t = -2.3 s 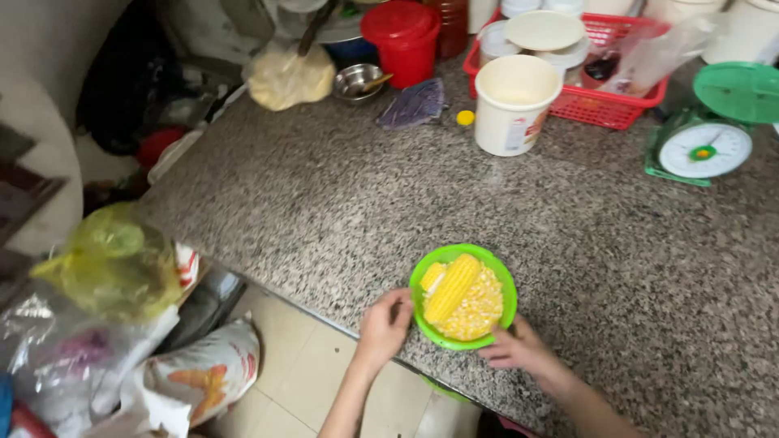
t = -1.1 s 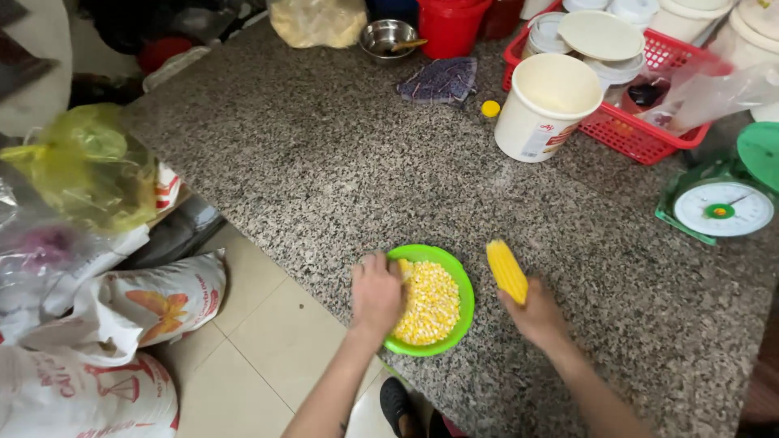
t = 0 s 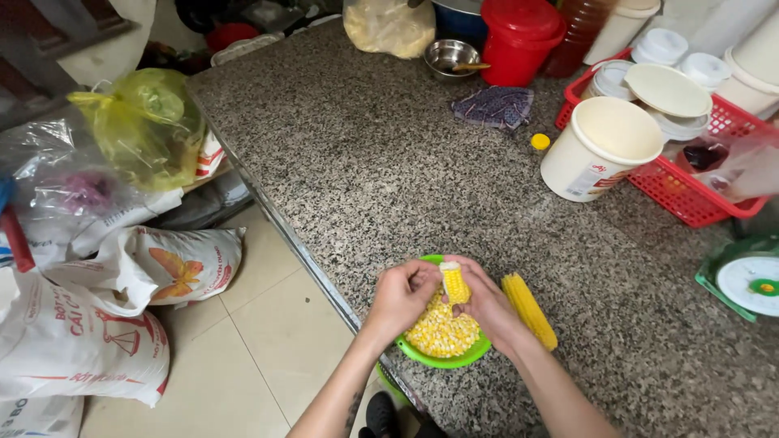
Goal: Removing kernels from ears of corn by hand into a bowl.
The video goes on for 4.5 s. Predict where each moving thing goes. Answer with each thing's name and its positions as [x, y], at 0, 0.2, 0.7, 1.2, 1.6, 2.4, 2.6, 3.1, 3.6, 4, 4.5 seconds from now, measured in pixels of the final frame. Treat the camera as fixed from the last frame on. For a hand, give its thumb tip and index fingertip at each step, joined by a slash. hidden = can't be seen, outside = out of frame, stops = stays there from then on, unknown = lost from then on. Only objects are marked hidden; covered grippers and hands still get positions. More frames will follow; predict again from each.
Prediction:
left hand: [437, 279]/[438, 272] [441, 281]/[440, 276] [439, 281]/[442, 276] [442, 296]/[437, 292] [436, 289]/[436, 284] [442, 289]/[447, 289] [444, 288]/[448, 291] [445, 291]/[437, 295] [451, 293]/[452, 289] [444, 292]/[441, 296] [452, 294]/[449, 293]

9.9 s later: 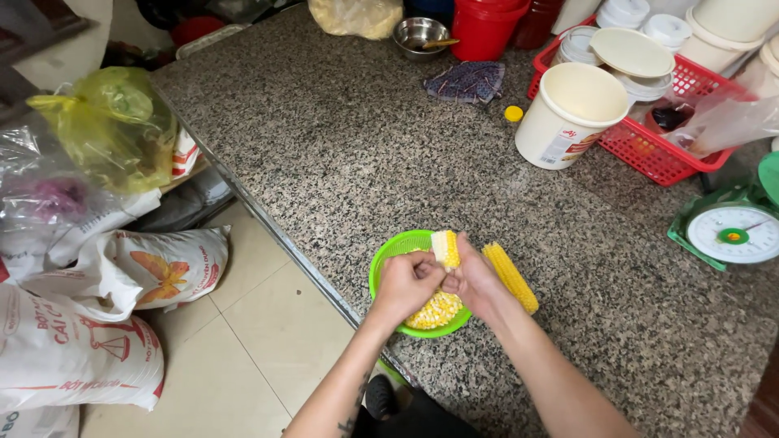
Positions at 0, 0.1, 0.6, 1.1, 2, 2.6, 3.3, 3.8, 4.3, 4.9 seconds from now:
short, partly shelled corn piece: [446, 249] [445, 250] [437, 254] [440, 250] [434, 256] [434, 258] stops
left hand: [439, 270]/[437, 260] [442, 270]/[439, 261] [427, 266]/[430, 264] [440, 272]/[433, 274] [428, 267]/[427, 265] [430, 260]/[423, 258] [431, 262]/[423, 263] [432, 265]/[425, 264] [423, 264]/[427, 257] [425, 268]/[425, 266]
right hand: [460, 233]/[430, 246] [461, 235]/[430, 246] [451, 239]/[431, 239] [455, 236]/[429, 245] [447, 242]/[429, 238] [445, 250]/[432, 238] stops

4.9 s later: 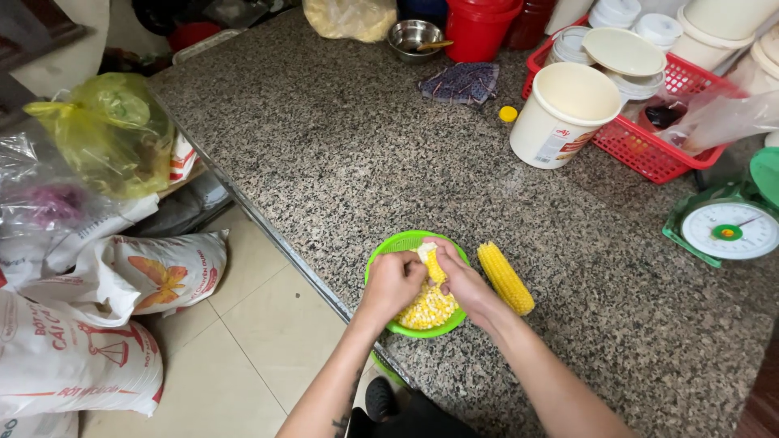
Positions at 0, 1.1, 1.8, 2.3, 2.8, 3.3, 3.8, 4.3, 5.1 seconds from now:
short, partly shelled corn piece: [432, 263] [426, 260] [435, 262] [436, 263] [438, 261] [440, 260] [449, 258] stops
left hand: [422, 268]/[423, 266] [430, 270]/[415, 276] [427, 250]/[419, 262] [428, 252]/[423, 260] [431, 254]/[424, 260] [433, 252]/[427, 255] [432, 262]/[424, 264] [425, 273]/[434, 256] [415, 272]/[418, 254]
right hand: [441, 249]/[424, 242] [435, 252]/[421, 243] [443, 246]/[424, 239] [445, 249]/[428, 240] [449, 246]/[430, 240] [453, 244]/[431, 238] [449, 247]/[435, 241] [441, 259]/[444, 244] [434, 255]/[438, 253]

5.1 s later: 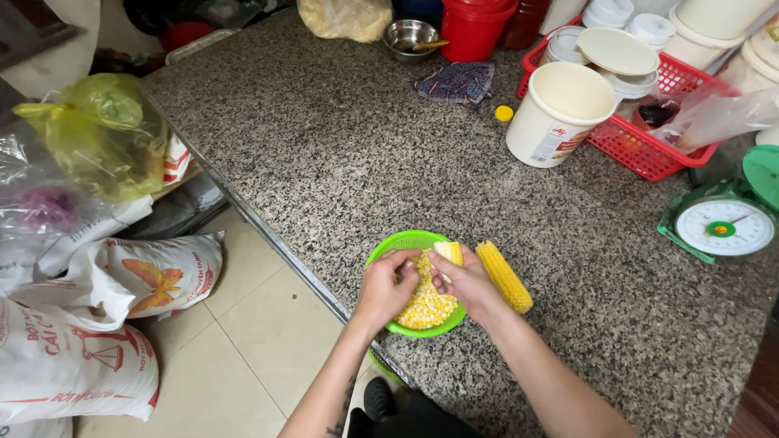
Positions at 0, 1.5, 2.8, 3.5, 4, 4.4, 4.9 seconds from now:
left hand: [413, 271]/[415, 253] [433, 273]/[426, 267] [425, 271]/[433, 265] [424, 269]/[424, 262] [436, 276]/[427, 274] [422, 269]/[429, 257] [431, 275]/[424, 267]
right hand: [431, 254]/[436, 252] [447, 244]/[423, 246] [449, 243]/[423, 248] [447, 243]/[415, 247] [448, 242]/[427, 244] stops

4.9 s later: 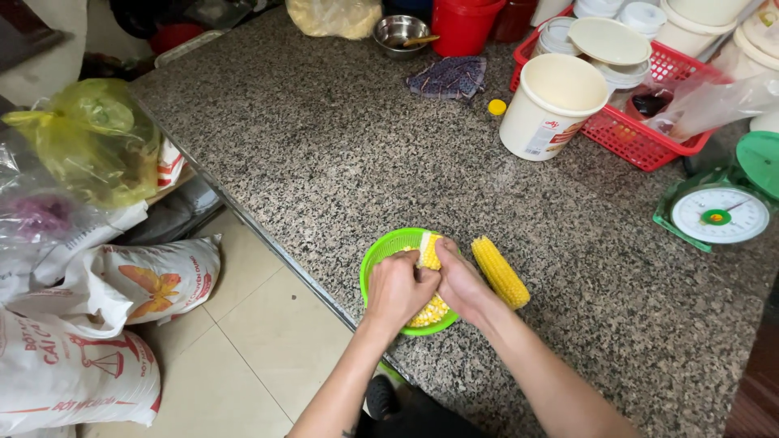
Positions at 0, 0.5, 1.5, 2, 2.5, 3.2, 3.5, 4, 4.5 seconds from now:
left hand: [427, 272]/[420, 264] [419, 266]/[423, 257] [425, 264]/[421, 257] [416, 261]/[418, 255] [419, 259]/[413, 262] [417, 262]/[415, 263] [427, 266]/[429, 265] [422, 266]/[425, 258] [421, 264]/[423, 263]

